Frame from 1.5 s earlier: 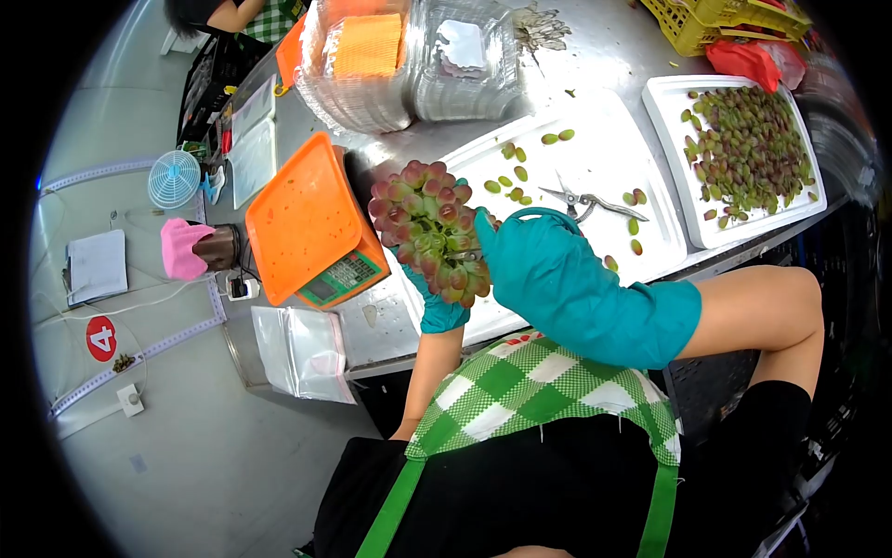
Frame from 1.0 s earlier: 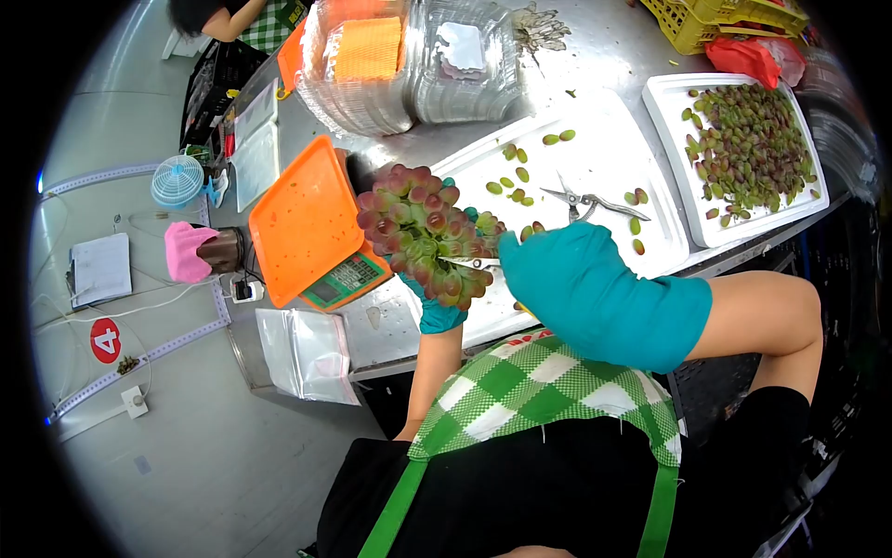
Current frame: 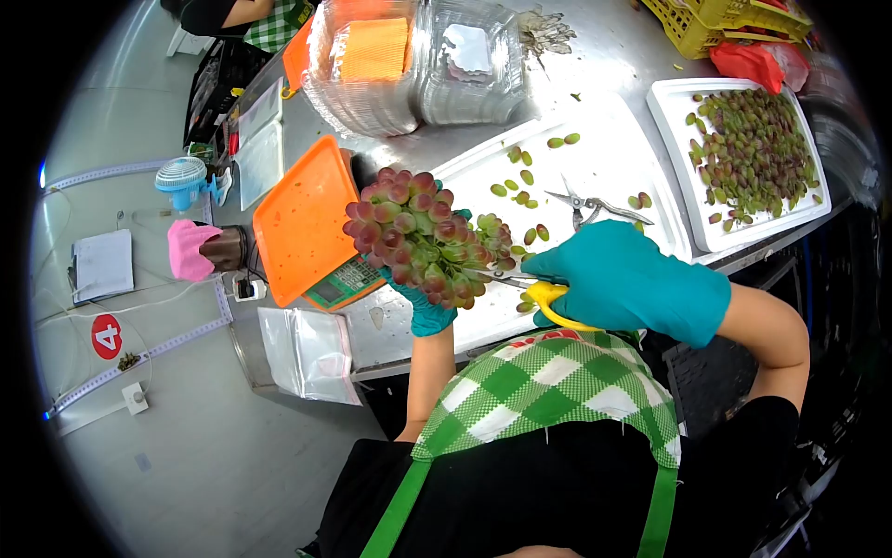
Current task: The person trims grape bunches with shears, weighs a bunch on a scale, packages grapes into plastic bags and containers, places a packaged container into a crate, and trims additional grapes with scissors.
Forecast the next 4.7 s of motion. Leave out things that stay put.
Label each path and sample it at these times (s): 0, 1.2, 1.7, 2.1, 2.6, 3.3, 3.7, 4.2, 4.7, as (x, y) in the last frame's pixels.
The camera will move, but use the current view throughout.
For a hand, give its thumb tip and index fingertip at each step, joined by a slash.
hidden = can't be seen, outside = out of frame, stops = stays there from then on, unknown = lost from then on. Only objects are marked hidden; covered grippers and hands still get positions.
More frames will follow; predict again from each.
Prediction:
large red-green grape bunch: (417, 237) (422, 239) (425, 234) (427, 239) (420, 238) (466, 233) (469, 240) (466, 247) (473, 247)
yellow and teal scissors: (534, 286) (552, 271) (486, 248) (524, 240) (524, 265) (490, 237) (496, 234) (559, 253) (551, 263)
left hand: (374, 245)/(403, 193) (378, 240)/(396, 198) (379, 256)/(405, 194) (378, 242)/(404, 192) (376, 234)/(408, 191) (425, 243)/(454, 212) (425, 243)/(452, 209) (420, 235)/(447, 207) (430, 236)/(457, 211)
right hand: (548, 304)/(538, 271) (565, 301)/(567, 260) (493, 263)/(492, 224) (529, 252)/(523, 212) (546, 283)/(521, 238) (495, 258)/(498, 215) (505, 256)/(504, 214) (594, 247)/(553, 210) (589, 255)/(545, 217)

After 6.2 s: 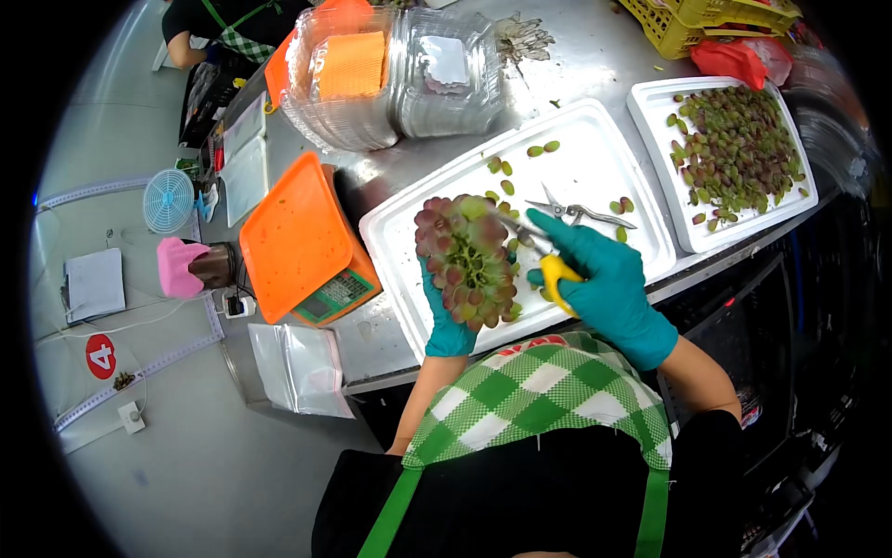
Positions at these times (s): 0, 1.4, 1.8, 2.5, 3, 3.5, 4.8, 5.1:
large red-green grape bunch: (467, 259) (461, 262) (457, 261) (450, 261) (450, 263) (436, 266) hidden hidden
yellow and teal scissors: (546, 252) (517, 274) (523, 285) (531, 291) (525, 284) (523, 300) (521, 302) (516, 298)
left hand: (436, 243)/(459, 217) (411, 260)/(443, 226) (407, 259)/(438, 225) (403, 261)/(432, 225) (404, 268)/(428, 234) (399, 268)/(422, 233) unknown
right hand: (550, 273)/(540, 217) (561, 267)/(515, 234) (534, 311)/(529, 270) (548, 310)/(532, 266) (562, 286)/(527, 245) (552, 313)/(525, 268) (559, 324)/(553, 289) (557, 311)/(567, 291)

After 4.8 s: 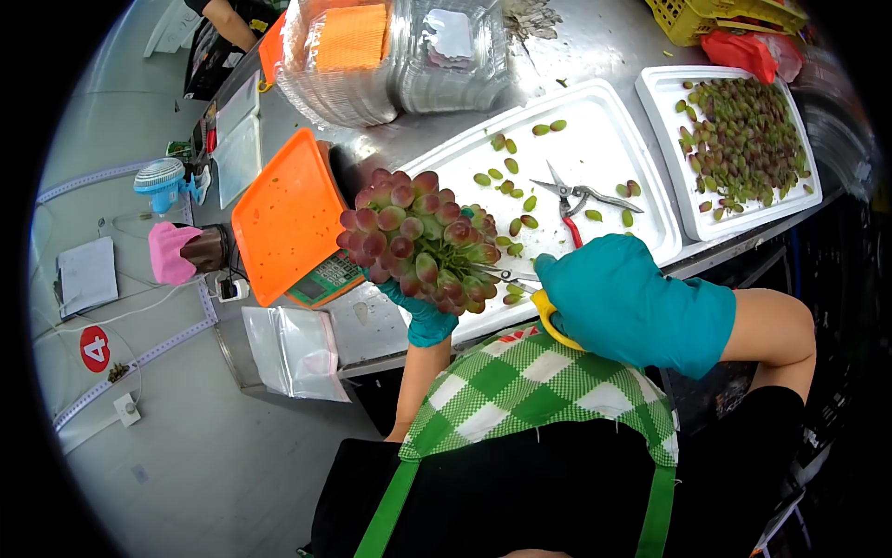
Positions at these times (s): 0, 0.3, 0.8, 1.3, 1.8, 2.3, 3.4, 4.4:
large red-green grape bunch: hidden hidden hidden hidden hidden (440, 242) hidden (410, 252)
yellow and teal scissors: (531, 286) (526, 282) (515, 280) (573, 228) (578, 207) (571, 184) (596, 127) (596, 127)
red-handled pruning shears: (578, 201) (578, 201) (578, 201) (578, 201) (578, 201) (578, 201) (577, 207) (567, 260)
right hand: (570, 310)/(564, 273) (568, 296)/(579, 275) (557, 290)/(568, 280) (577, 255)/(580, 224) (563, 234)/(567, 189) (568, 213)/(593, 163) (576, 226)/(588, 178) (584, 306)/(556, 238)

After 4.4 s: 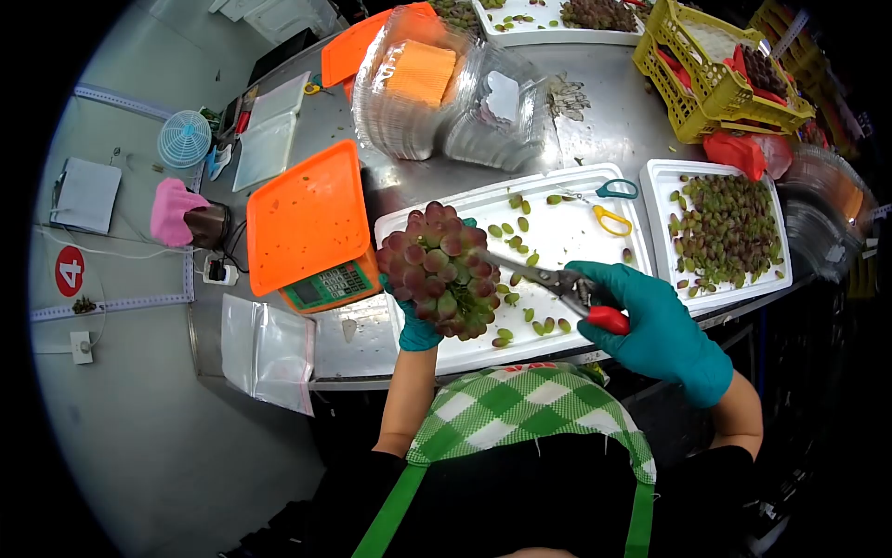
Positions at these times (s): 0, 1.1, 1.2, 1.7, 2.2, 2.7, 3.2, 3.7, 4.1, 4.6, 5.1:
large red-green grape bunch: (439, 269) (447, 279) (449, 280) (446, 288) (431, 287) (454, 289) (440, 288) (458, 269) (465, 263) (508, 253) (537, 248)
red-handled pruning shears: (578, 293) (536, 286) (536, 285) (525, 299) (516, 297) (529, 294) (582, 267) (591, 271) (583, 277) (602, 276) (602, 276)
left hand: (402, 254)/(446, 226) (416, 229)/(452, 226) (412, 235)/(453, 228) (418, 258)/(459, 246) (406, 261)/(447, 247) (413, 267)/(453, 251) (418, 259)/(458, 242) (430, 250)/(471, 232) (438, 249)/(479, 228) (468, 228)/(493, 214) (482, 234)/(484, 212)
right hand: (592, 325)/(579, 268) (581, 318)/(593, 293) (574, 319)/(588, 292) (569, 342)/(585, 308) (549, 350)/(567, 312) (553, 327)/(566, 297) (587, 301)/(600, 273) (591, 295)/(610, 262) (582, 301)/(605, 261) (553, 245)/(550, 211) (577, 232)/(538, 228)

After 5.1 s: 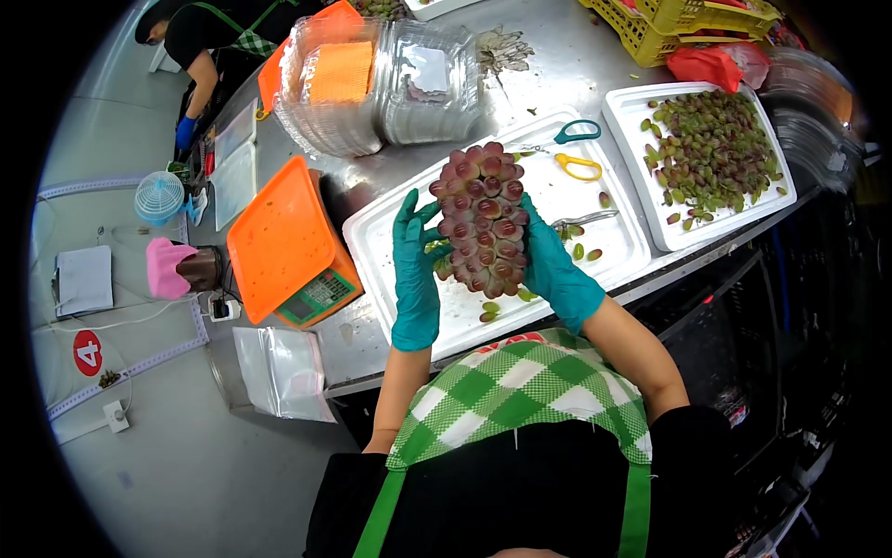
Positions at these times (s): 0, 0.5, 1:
large red-green grape bunch: (482, 218) (427, 242) (407, 218)
left hand: (413, 221)/(421, 195) (381, 249)/(417, 206) (383, 247)/(403, 203)
right hand: (520, 191)/(482, 196) (464, 238)/(464, 192) (428, 244)/(437, 200)

